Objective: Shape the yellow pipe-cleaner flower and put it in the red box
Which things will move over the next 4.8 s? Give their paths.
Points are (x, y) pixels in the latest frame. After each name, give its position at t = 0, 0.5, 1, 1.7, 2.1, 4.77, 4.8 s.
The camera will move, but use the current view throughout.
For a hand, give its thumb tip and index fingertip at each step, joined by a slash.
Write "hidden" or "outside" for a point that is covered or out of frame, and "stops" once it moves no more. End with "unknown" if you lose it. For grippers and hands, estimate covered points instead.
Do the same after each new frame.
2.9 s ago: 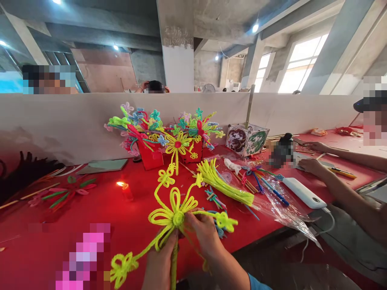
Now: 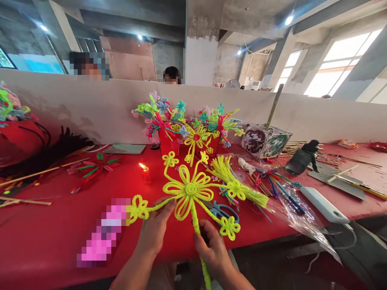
yellow pipe-cleaner flower with yellow center: (190, 190) (186, 194) (188, 194) (197, 199) (195, 208) (238, 168) (239, 168)
left hand: (176, 199)/(176, 196) (177, 199)/(179, 198) (177, 199)/(180, 202) (162, 192)/(163, 191) (170, 188)/(166, 188) unknown
right hand: (192, 234)/(190, 228) (190, 239)/(187, 234) (191, 236)/(189, 231) (206, 245)/(200, 240) (206, 254)/(201, 251) (236, 191)/(233, 191) (237, 191)/(233, 191)

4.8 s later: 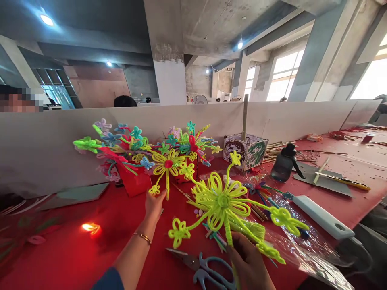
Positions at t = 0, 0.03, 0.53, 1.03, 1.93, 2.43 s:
yellow pipe-cleaner flower with yellow center: (223, 201) (223, 201) (228, 199) (239, 198) (236, 196) (203, 211)
yellow pipe-cleaner flower with red center: (168, 164) (168, 164) (167, 166) (167, 167) (81, 223) (183, 228)
right hand: (225, 243)/(221, 240) (225, 243)/(221, 239) (231, 236)/(225, 233) (238, 232)/(234, 228) (235, 235)/(231, 233) (198, 282)/(191, 273)

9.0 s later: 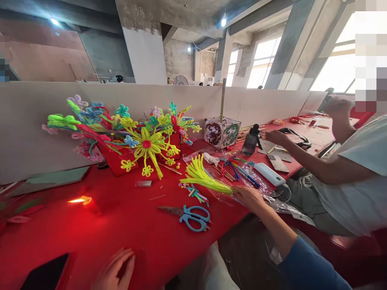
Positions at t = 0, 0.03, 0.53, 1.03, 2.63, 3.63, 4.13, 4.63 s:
large bundle of yellow pipe cleaners: (209, 180) (209, 180) (217, 176) (215, 183) (206, 186) (212, 198) (205, 186) (213, 184)
blue-handled scissors: (187, 215) (187, 215) (187, 215) (186, 217) (175, 213) stops
small bunch of yellow pipe cleaners: hidden hidden hidden hidden hidden (184, 185) (158, 183) (104, 232)
right hand: (235, 192)/(231, 190) (236, 193)/(232, 190) (240, 190)/(237, 184) (199, 224)/(193, 218) (205, 185)/(204, 187) (202, 205)/(198, 207) (207, 190)/(204, 183) (179, 217)/(175, 216)

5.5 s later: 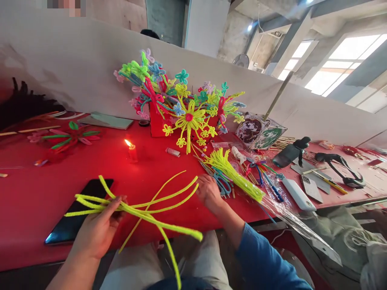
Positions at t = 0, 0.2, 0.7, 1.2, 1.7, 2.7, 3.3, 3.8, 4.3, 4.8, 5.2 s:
small bunch of yellow pipe cleaners: (130, 209) (127, 214) (137, 210) (181, 190) (198, 165) (201, 170) stops
single yellow pipe cleaner: hidden hidden hidden hidden hidden (178, 192) (174, 211) (146, 260) (117, 254) (140, 274) (185, 223)
left hand: (124, 199)/(120, 197) (121, 208)/(115, 203) (134, 200)/(133, 200) (171, 179)/(170, 180) (168, 195)/(169, 193) (162, 204)/(164, 200) (150, 230)/(154, 230) (142, 270)/(148, 273) (121, 252)/(121, 267) (148, 274)/(141, 289) (186, 221)/(186, 223)
right hand: (195, 186)/(191, 182) (167, 192)/(159, 188) (221, 167)/(219, 166) (178, 192)/(175, 186) (197, 163)/(198, 162) (198, 191)/(188, 184) (186, 211)/(182, 208) (142, 245)/(145, 246) (122, 229)/(126, 236) (144, 242)/(148, 244) (191, 231)/(185, 236)

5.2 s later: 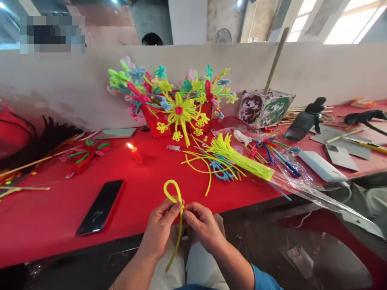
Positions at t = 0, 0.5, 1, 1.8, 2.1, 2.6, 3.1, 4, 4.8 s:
single yellow pipe cleaner: (180, 206) (191, 206) (166, 266) (174, 275) (172, 278) (167, 284) (170, 286) (160, 262) (164, 268)
left hand: (181, 204)/(183, 207) (192, 205)/(192, 211) (166, 262)/(166, 271) (180, 278)/(185, 285) (180, 279)/(184, 282) outside outside (162, 268)/(162, 276) (171, 283)/outside
right hand: (183, 212)/(182, 218) (192, 208)/(194, 217) (156, 285)/(165, 288) (175, 251)/(177, 252) (171, 254)/(175, 249) (167, 268)/(176, 267) outside/(172, 288) (158, 278)/(164, 278) (176, 247)/(167, 240)

